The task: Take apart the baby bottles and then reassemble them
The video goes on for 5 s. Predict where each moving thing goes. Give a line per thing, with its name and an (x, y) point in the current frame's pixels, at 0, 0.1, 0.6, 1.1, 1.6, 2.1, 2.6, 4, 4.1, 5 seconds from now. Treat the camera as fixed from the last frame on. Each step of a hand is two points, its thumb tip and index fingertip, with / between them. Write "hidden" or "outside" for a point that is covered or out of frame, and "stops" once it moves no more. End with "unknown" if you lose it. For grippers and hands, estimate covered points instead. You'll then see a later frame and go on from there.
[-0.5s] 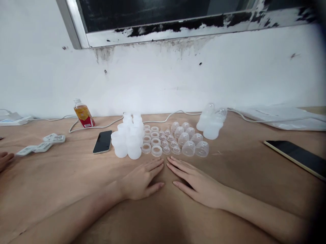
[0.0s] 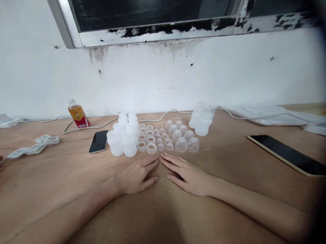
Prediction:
translucent screw ring: (152, 148) (152, 148) (152, 148) (155, 158) (154, 159) (153, 153) (155, 154) stops
clear silicone nipple: (160, 146) (160, 146) (160, 146) (162, 149) (161, 154) (166, 143) (164, 143) (158, 152) stops
left hand: (158, 180)/(161, 160) (157, 179)/(161, 160) (157, 172)/(161, 163) (157, 164)/(160, 153) (156, 162)/(159, 152) (154, 158)/(152, 148) (156, 159)/(154, 147) (157, 161)/(157, 147) (158, 162)/(159, 149) (154, 155)/(154, 154)
right hand: (170, 178)/(160, 160) (170, 178)/(160, 160) (167, 160)/(160, 153) (164, 146)/(161, 147) (160, 156)/(158, 151) (167, 146)/(162, 139) (166, 147)/(163, 135) (161, 156)/(155, 145) (159, 156)/(155, 144) (160, 154)/(153, 151)

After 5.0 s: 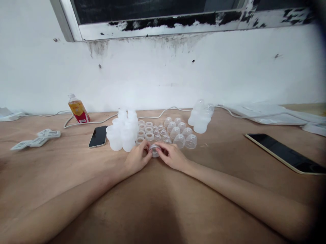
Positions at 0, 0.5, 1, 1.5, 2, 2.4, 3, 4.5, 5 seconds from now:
translucent screw ring: (154, 150) (154, 150) (153, 147) (153, 149) (153, 149) (154, 149) (152, 149) (160, 144) (161, 138)
clear silicone nipple: (154, 148) (154, 148) (153, 146) (153, 147) (153, 147) (154, 148) (152, 148) (160, 144) (162, 137)
frosted baby bottle body: (128, 140) (128, 140) (128, 140) (128, 140) (128, 140) (128, 140) (128, 140) (136, 147) (142, 145)
left hand: (152, 150)/(152, 149) (152, 147)/(152, 148) (152, 148)/(151, 146) (152, 151)/(151, 148) (151, 152)/(150, 149) (151, 153)/(151, 150) (150, 150)/(150, 148) (140, 146)/(138, 134) (149, 148)/(143, 139)
right hand: (157, 150)/(151, 147) (156, 147)/(151, 148) (156, 148)/(149, 143) (156, 150)/(148, 144) (157, 151)/(149, 145) (158, 151)/(149, 145) (156, 149)/(153, 146) (159, 141)/(156, 142) (165, 134)/(160, 133)

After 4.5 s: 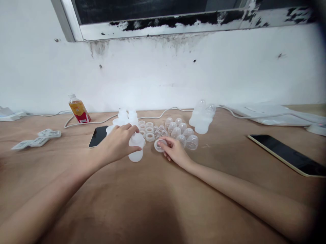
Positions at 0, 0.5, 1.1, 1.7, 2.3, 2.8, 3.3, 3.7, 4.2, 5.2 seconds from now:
translucent screw ring: (160, 145) (162, 138) (161, 135) (160, 144) (161, 145) (159, 145) (159, 147) (162, 150) (160, 150) (160, 147)
clear silicone nipple: (160, 144) (163, 138) (163, 135) (166, 143) (167, 143) (165, 143) (165, 145) (165, 147) (166, 149) (165, 144)
frosted baby bottle body: (136, 148) (142, 145) (146, 143) (144, 153) (147, 149) (146, 149) (147, 150) stops
left hand: (140, 147)/(138, 134) (149, 149)/(144, 139) (151, 152)/(147, 137) (151, 152)/(153, 151) (152, 155)/(153, 144) (151, 157)/(150, 140) (152, 158)/(151, 141) (153, 159)/(152, 143) (154, 161)/(153, 145) (153, 158)/(150, 143)
right hand: (159, 142)/(157, 142) (166, 135)/(161, 133) (166, 138)/(167, 126) (164, 150)/(159, 138) (161, 147)/(164, 147) (163, 152)/(154, 136) (162, 150)/(155, 138) (160, 143)/(164, 156) (160, 156)/(156, 145) (169, 133)/(176, 141)

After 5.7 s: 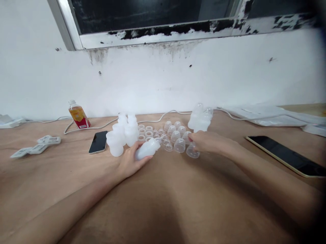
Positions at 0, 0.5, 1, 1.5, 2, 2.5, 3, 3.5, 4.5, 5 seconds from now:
translucent screw ring: (155, 144) (151, 140) (153, 143) (156, 144) (157, 145) (157, 147) (213, 119) (214, 120) (216, 122) (214, 123)
clear silicone nipple: (159, 141) (155, 136) (157, 139) (160, 142) (161, 143) (162, 144) (217, 112) (218, 113) (220, 116) (217, 117)
frosted baby bottle body: (145, 150) (143, 149) (144, 150) (146, 152) (146, 152) (147, 154) (202, 133) (205, 133) (210, 134) (209, 134)
clear dome cap: (193, 150) (166, 134) (162, 137) (161, 142) (161, 143) (162, 144) (217, 111) (218, 113) (220, 115) (217, 117)
left hand: (151, 156)/(147, 145) (147, 152)/(144, 143) (150, 154)/(146, 145) (150, 156)/(148, 146) (151, 158)/(149, 147) (152, 160)/(149, 147) (153, 162)/(152, 149) (153, 162)/(153, 152) (152, 162)/(154, 154) (154, 180)/(160, 158)
right hand: (196, 148)/(193, 145) (172, 136)/(167, 129) (170, 139)/(164, 132) (168, 143)/(160, 135) (168, 146)/(158, 136) (165, 148)/(158, 139) (213, 115)/(213, 111) unknown

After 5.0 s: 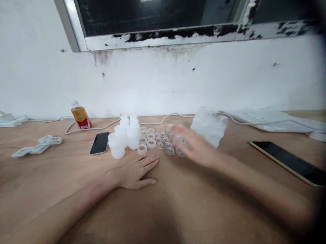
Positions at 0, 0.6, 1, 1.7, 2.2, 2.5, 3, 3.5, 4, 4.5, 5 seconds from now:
translucent screw ring: (142, 149) (142, 149) (142, 149) (143, 149) (154, 161) (149, 153) (147, 153) (149, 155) (155, 153) (155, 155) (158, 156)
clear silicone nipple: (171, 150) (171, 150) (171, 150) (171, 150) (167, 159) (167, 162) (167, 154) (166, 151) (160, 151) (156, 154) (159, 155)
left hand: (156, 184)/(163, 161) (156, 183)/(160, 157) (156, 183)/(160, 157) (148, 161)/(149, 153) (155, 169)/(158, 153) (149, 160)/(152, 146) (148, 159)/(148, 145) (150, 161)/(151, 147) (156, 160)/(155, 147) (156, 161)/(157, 148) (157, 163)/(160, 148)

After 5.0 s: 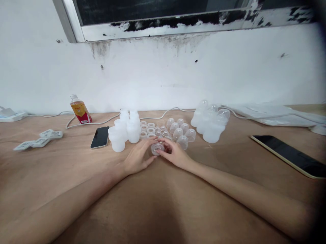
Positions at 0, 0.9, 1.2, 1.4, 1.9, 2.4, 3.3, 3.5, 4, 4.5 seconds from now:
left hand: (156, 156)/(159, 141) (155, 150)/(156, 149) (155, 149)/(155, 148) (154, 150)/(155, 149) (153, 146)/(152, 142) (153, 150)/(150, 148) (152, 149)/(152, 146) (151, 146)/(152, 144) stops
right hand: (157, 150)/(155, 142) (160, 149)/(156, 147) (159, 148)/(155, 147) (158, 150)/(156, 149) (156, 146)/(153, 143) stops

